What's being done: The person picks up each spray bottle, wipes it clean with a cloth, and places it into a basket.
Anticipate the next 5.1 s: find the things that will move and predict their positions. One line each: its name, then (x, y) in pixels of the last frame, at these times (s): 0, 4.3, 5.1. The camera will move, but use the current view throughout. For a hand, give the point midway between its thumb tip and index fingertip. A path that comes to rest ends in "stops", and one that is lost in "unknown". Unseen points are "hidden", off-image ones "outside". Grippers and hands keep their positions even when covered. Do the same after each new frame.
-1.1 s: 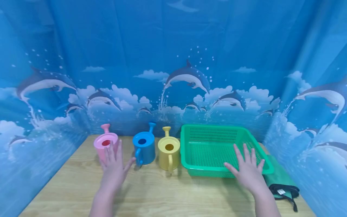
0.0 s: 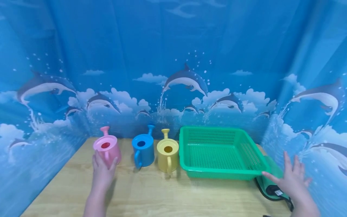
pink watering can: (108, 149) (110, 153) (103, 141)
green cloth with black trim: (272, 178) (273, 174) (270, 152)
left hand: (104, 153) (100, 147) (90, 139)
right hand: (275, 160) (272, 159) (275, 141)

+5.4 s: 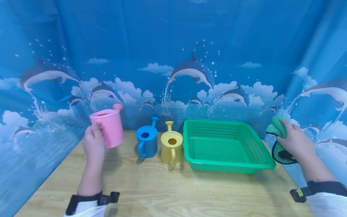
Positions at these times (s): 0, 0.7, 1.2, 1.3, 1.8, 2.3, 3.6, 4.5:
pink watering can: (110, 128) (127, 134) (147, 140) (151, 142) (168, 147) (173, 150) (176, 142) (181, 141)
green cloth with black trim: (281, 137) (259, 135) (238, 137) (235, 137) (213, 143) (186, 149) (180, 164) (185, 161)
left hand: (97, 126) (108, 133) (126, 137) (130, 138) (148, 140) (160, 144) (161, 145) (163, 148)
right hand: (280, 128) (261, 125) (240, 129) (236, 131) (214, 140) (187, 154) (173, 175) (179, 168)

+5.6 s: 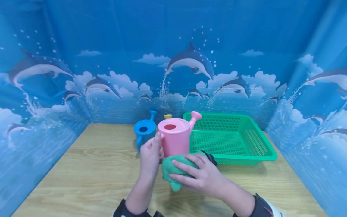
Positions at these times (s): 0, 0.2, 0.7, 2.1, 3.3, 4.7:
green cloth with black trim: (179, 169) (181, 167) (188, 150) (192, 158) (199, 159) (199, 162)
left hand: (159, 141) (162, 142) (162, 142) (160, 143) (152, 140) (145, 139)
right hand: (173, 181) (176, 177) (184, 161) (190, 159) (199, 150) (197, 152)

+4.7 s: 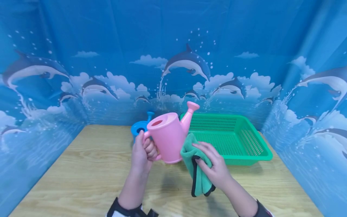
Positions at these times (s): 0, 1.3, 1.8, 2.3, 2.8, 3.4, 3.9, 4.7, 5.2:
pink watering can: (169, 137) (175, 142) (173, 140) (169, 138) (174, 141) (171, 139) (169, 139) (170, 140) (164, 138)
green cloth with black trim: (197, 163) (201, 137) (197, 145) (197, 158) (199, 144) (196, 143) (194, 149) (198, 155) (212, 151)
left hand: (142, 140) (149, 144) (147, 143) (143, 141) (148, 142) (146, 142) (144, 142) (147, 142) (148, 143)
right hand: (194, 152) (202, 126) (197, 137) (195, 149) (200, 134) (196, 133) (192, 142) (195, 149) (210, 142)

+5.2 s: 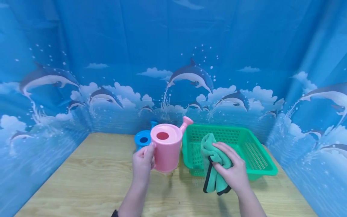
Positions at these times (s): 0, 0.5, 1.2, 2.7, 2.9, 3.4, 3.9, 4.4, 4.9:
pink watering can: (166, 148) (166, 146) (165, 146) (176, 153) (175, 153) (176, 155) (169, 155) (165, 151) (161, 151)
green cloth with black trim: (215, 163) (218, 162) (221, 160) (220, 160) (216, 161) (206, 155) (186, 148) (181, 155) (173, 150)
left hand: (151, 153) (156, 158) (163, 162) (174, 172) (174, 172) (176, 175) stops
right hand: (213, 153) (216, 151) (220, 149) (219, 152) (215, 154) (202, 150) (180, 151) (181, 166) (174, 161)

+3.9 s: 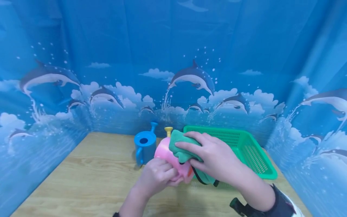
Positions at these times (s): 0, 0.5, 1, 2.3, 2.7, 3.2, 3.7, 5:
pink watering can: (169, 157) (166, 153) (162, 153) (172, 163) (173, 161) (170, 164) (174, 168) (175, 165)
green cloth with black trim: (187, 151) (182, 158) (174, 152) (184, 155) (190, 157) (182, 155) (172, 152) (196, 158)
right hand: (181, 153) (181, 169) (174, 163) (177, 161) (186, 164) (176, 159) (163, 154) (178, 154)

